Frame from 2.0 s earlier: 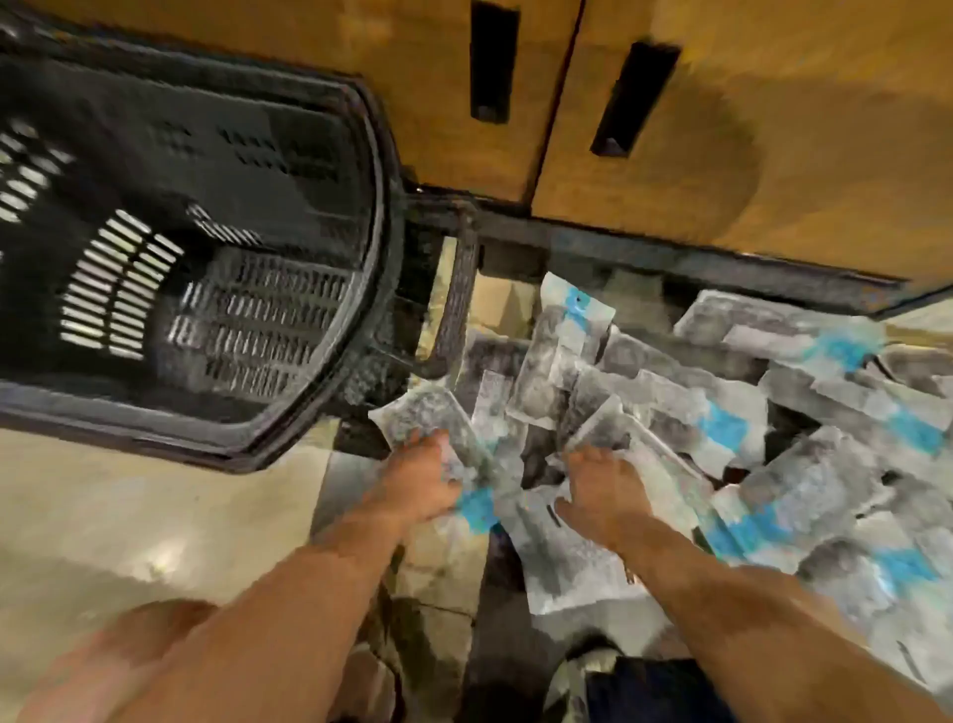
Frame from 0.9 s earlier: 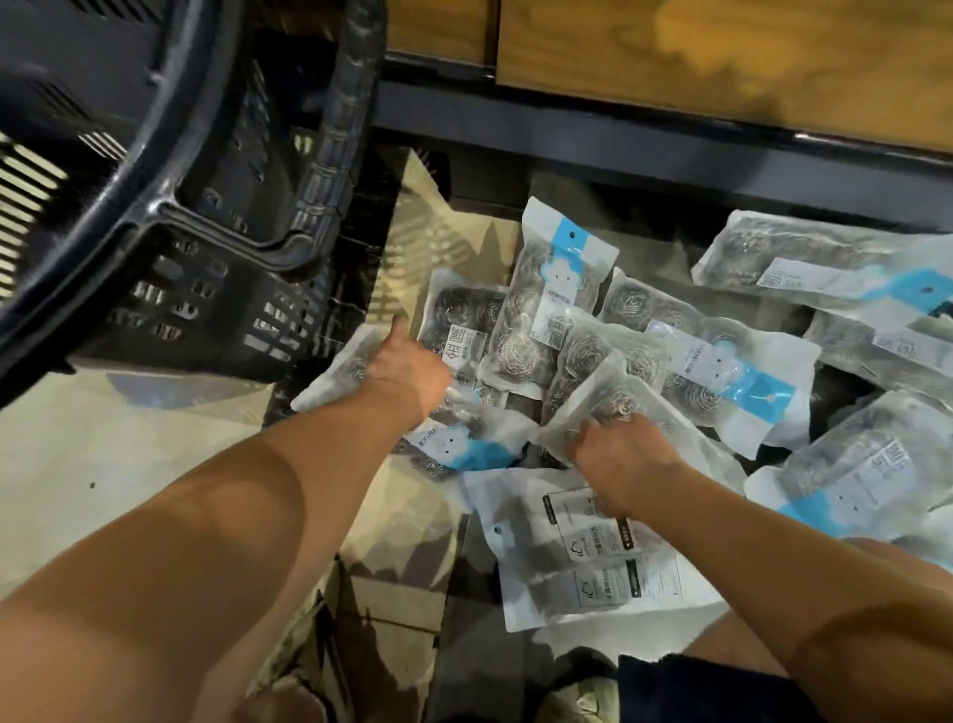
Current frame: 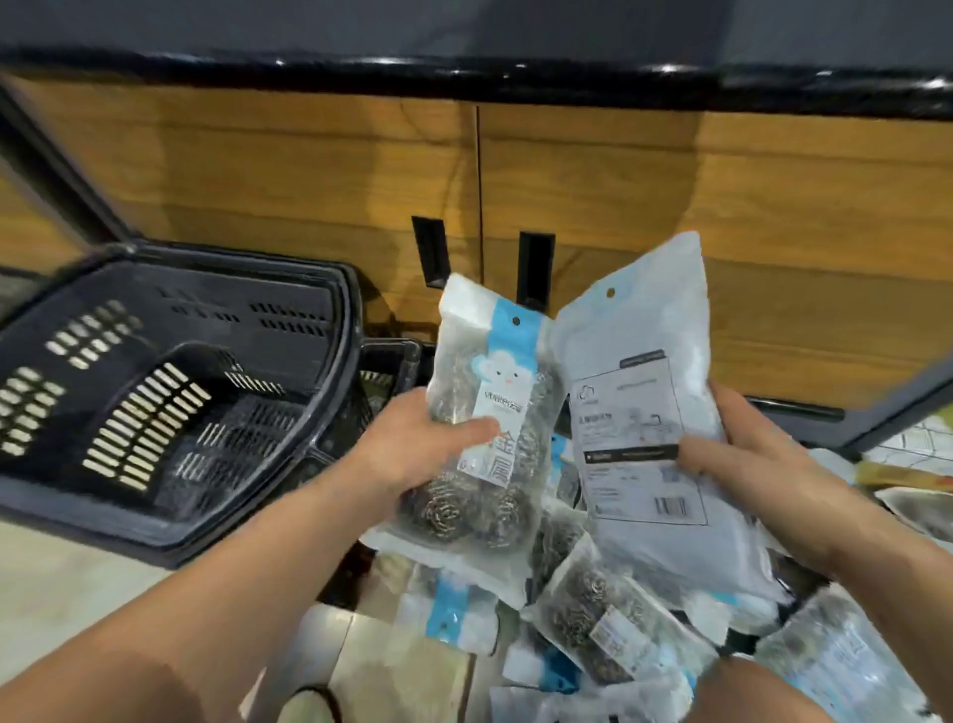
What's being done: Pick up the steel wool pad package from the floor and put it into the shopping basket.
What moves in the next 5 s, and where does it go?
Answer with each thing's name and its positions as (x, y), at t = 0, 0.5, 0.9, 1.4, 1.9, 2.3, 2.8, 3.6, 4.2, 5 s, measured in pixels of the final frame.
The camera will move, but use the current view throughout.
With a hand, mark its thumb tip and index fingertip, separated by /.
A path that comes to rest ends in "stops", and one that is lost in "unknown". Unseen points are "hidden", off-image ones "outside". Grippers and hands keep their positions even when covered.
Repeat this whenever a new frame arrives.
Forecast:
steel wool pad package: (476, 440) (51, 314) (150, 404) (162, 451) (168, 439) stops
steel wool pad package: (655, 425) (155, 280) (250, 406) (220, 458) (236, 451) stops
steel wool pad package: (596, 705) (596, 705) (596, 705) (596, 705) (596, 705) (596, 705) (596, 705) outside (631, 587) (6, 331)
steel wool pad package: (614, 626) (614, 626) (614, 626) (614, 626) (614, 626) (614, 626) (602, 620) (685, 544) (649, 390) (137, 295)
left hand: (498, 424)/(490, 410) (65, 320)/(58, 300) (156, 410)/(153, 400) (171, 392)/(149, 373) (326, 319)/(321, 302) (559, 537)/(553, 510) (537, 634)/(507, 626) (629, 683)/(587, 691) (609, 581)/(604, 567) (17, 329)/outside
right hand: (661, 455)/(654, 400) (150, 286)/(199, 260) (233, 411)/(279, 389) (201, 435)/(278, 398) (402, 347)/(415, 321) (611, 584)/(628, 538) (621, 642)/(633, 589) (709, 565)/(727, 514) (689, 414)/(705, 345) (149, 283)/(89, 222)

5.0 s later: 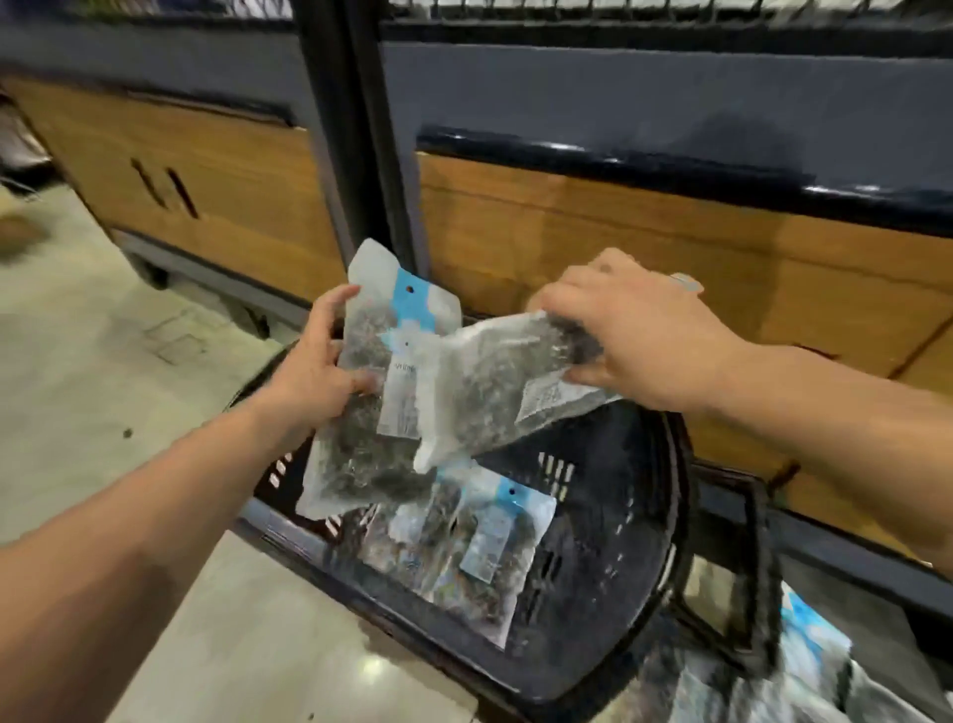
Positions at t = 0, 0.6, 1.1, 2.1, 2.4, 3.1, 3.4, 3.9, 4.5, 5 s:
steel wool pad package: (380, 388) (405, 500) (403, 530) (403, 530) (403, 530) (403, 530) (403, 530) (403, 530) hidden hidden
steel wool pad package: (514, 380) (490, 563) (491, 572) (491, 572) (491, 572) (491, 572) (491, 572) (491, 572) hidden hidden
steel wool pad package: (794, 681) (794, 681) (794, 681) (794, 681) (791, 694) (866, 691) (913, 637) (392, 415) (399, 494) (399, 494)
steel wool pad package: hidden hidden hidden outside outside outside outside (535, 465) (468, 545) (509, 550)
left hand: (382, 384)/(365, 294) (382, 473)/(404, 425) (524, 504)/(511, 471) (810, 708)/(752, 653) (806, 709)/(735, 656) (920, 707)/(886, 647) outside (412, 432)/(398, 405) (385, 436)/(366, 393) (642, 489)/(603, 458)
right hand: (559, 380)/(525, 310) (543, 532)/(508, 516) (568, 536)/(569, 515) outside outside outside outside (563, 440)/(552, 428) (501, 521)/(521, 505) (694, 532)/(695, 484)

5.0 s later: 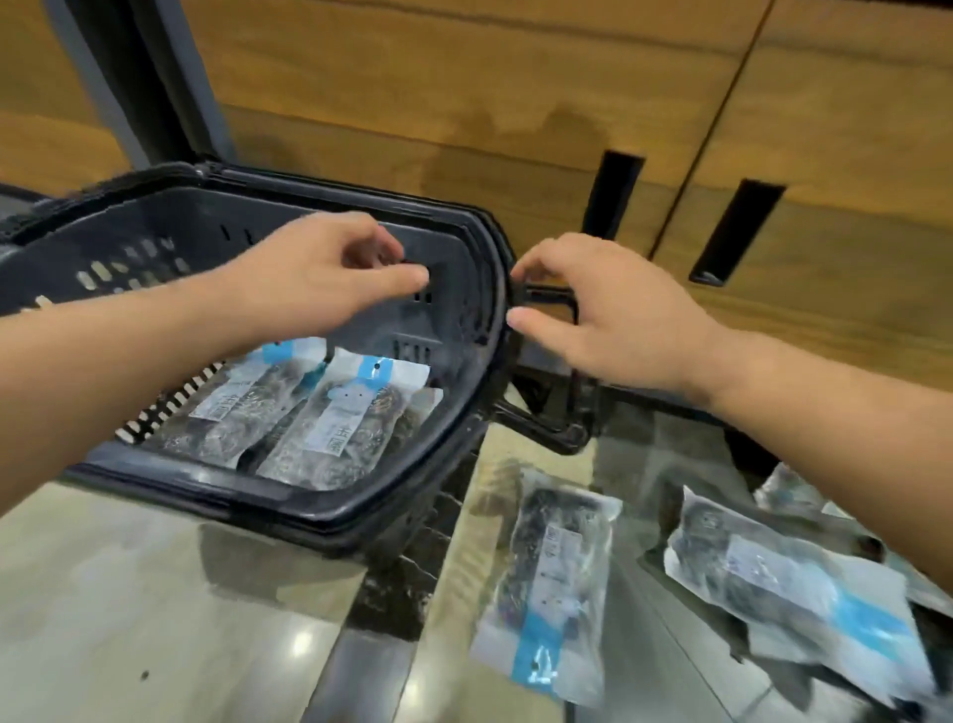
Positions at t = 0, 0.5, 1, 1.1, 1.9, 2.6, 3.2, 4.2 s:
black shopping basket: (276, 358) (276, 358) (276, 358) (276, 358) (276, 358) (276, 358) (276, 358) (408, 404)
steel wool pad package: (551, 584) (551, 584) (559, 581) (557, 580) (781, 491) (64, 117) (305, 422) (305, 422)
steel wool pad package: (789, 589) (789, 589) (747, 596) (750, 603) (870, 500) (531, 198) (452, 462) (452, 462)
left hand: (442, 274)/(412, 269) (717, 525)/(705, 493) (581, 564)/(616, 577) (586, 563)/(618, 577) (774, 500)/(749, 432) (77, 86)/outside (159, 328)/(107, 292) (438, 512)/(388, 559)
right hand: (499, 310)/(509, 280) (753, 544)/(743, 503) (760, 557)/(767, 531) (764, 559)/(782, 549) (949, 487)/(935, 434) (480, 122)/(476, 28) (370, 371)/(313, 353) (690, 455)/(670, 445)

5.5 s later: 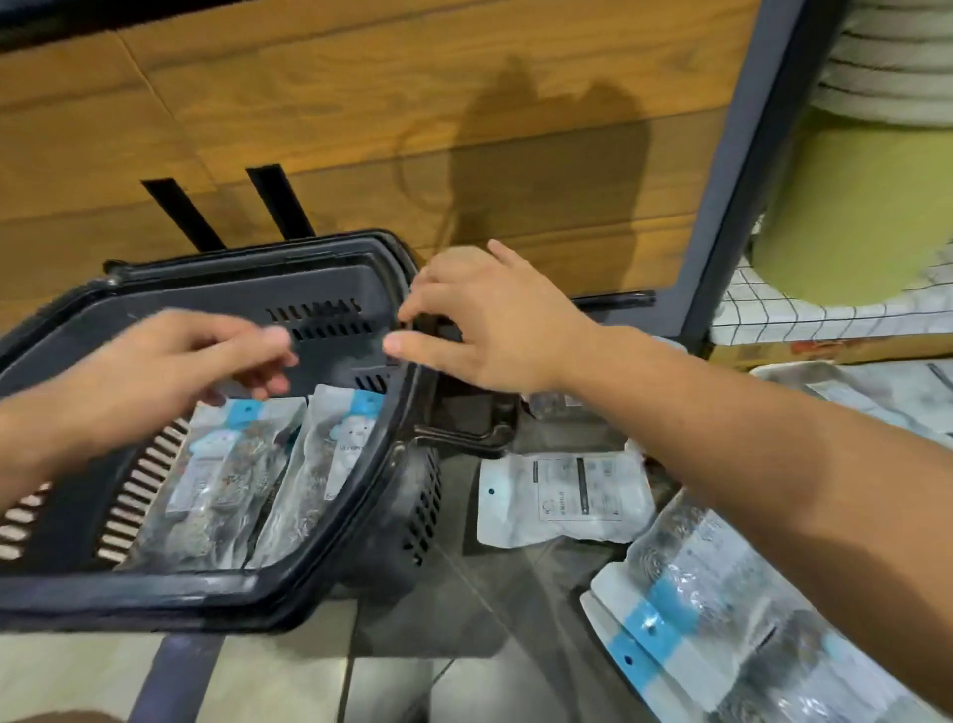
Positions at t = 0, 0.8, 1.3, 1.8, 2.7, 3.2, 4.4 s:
steel wool pad package: (633, 656) (633, 656) (683, 617) (672, 616) (734, 109) (30, 377) (176, 443)
steel wool pad package: (700, 578) (697, 581) (860, 534) (952, 591) outside (147, 338) (288, 498)
left hand: (291, 336)/(308, 358) (673, 543)/(651, 533) (683, 575)/(675, 540) (715, 617)/(778, 645) (788, 92)/(709, 69) (52, 341)/(63, 349) (211, 339)/(207, 294)
right hand: (385, 337)/(405, 328) (721, 571)/(658, 499) (849, 549)/(900, 500) (939, 614)/outside outside (207, 297)/(231, 302) (302, 325)/(326, 295)

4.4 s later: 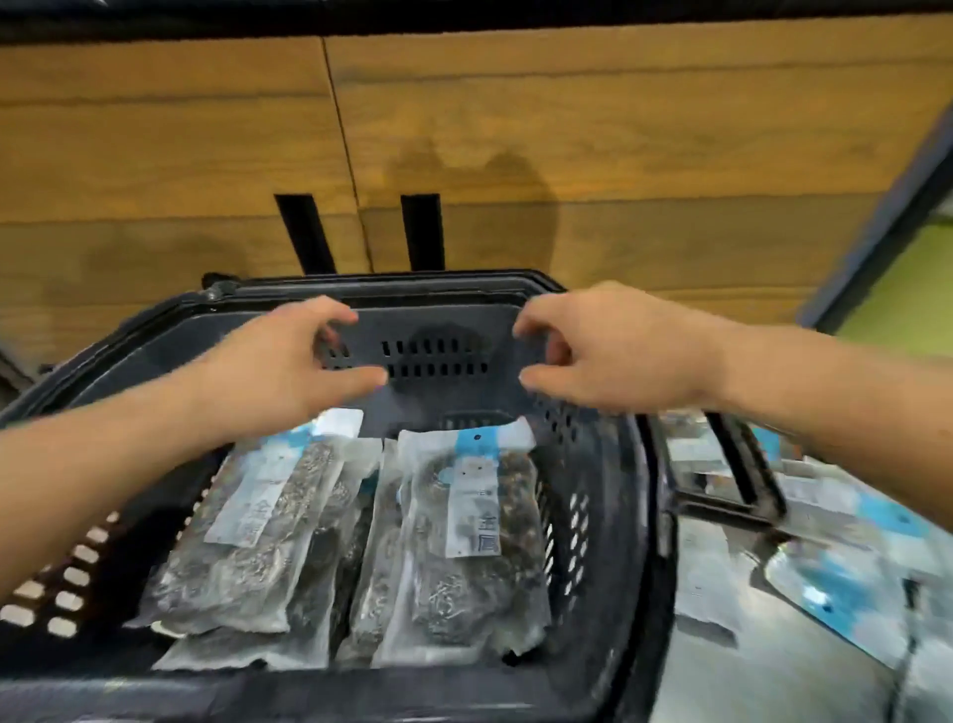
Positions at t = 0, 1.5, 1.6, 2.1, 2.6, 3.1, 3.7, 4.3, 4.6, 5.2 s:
steel wool pad package: hidden (635, 559) (623, 550) (651, 573) (665, 566) (908, 270) (233, 398) (234, 523) (223, 526) hidden
steel wool pad package: hidden outside outside (933, 659) outside outside (447, 407) (441, 525) (467, 516) hidden
left hand: (405, 377)/(367, 324) (745, 616)/(718, 559) (716, 594)/(675, 530) (765, 618)/(726, 605) (696, 615)/(699, 553) outside (204, 402)/(199, 363) (252, 583)/(297, 488) (219, 605)/(285, 504) outside/(943, 309)
right hand: (516, 369)/(519, 337) outside outside outside outside outside (433, 400)/(455, 378) (441, 554)/(367, 486) (468, 574)/(413, 506) outside

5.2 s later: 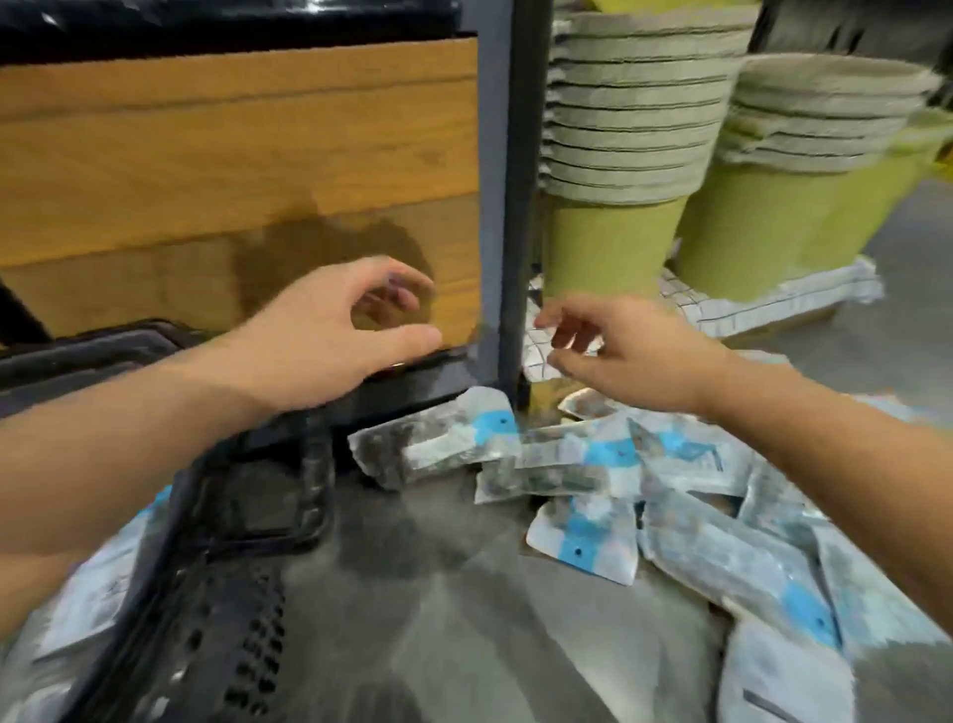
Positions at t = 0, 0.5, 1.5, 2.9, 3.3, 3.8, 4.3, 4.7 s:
steel wool pad package: (436, 437) (447, 434) (545, 360) outside outside hidden hidden hidden
steel wool pad package: (561, 462) (561, 462) (651, 396) outside outside hidden hidden hidden
left hand: (453, 338)/(440, 295) (474, 459)/(437, 416) (544, 377)/(512, 351) outside outside (662, 386)/(639, 372) (620, 499)/(596, 475) (607, 509)/(567, 489)
right hand: (548, 359)/(537, 334) (621, 502)/(649, 501) (665, 396)/(671, 393) outside (115, 300)/(145, 279) (727, 406)/(735, 390) (739, 541)/(746, 509) (710, 555)/(713, 503)

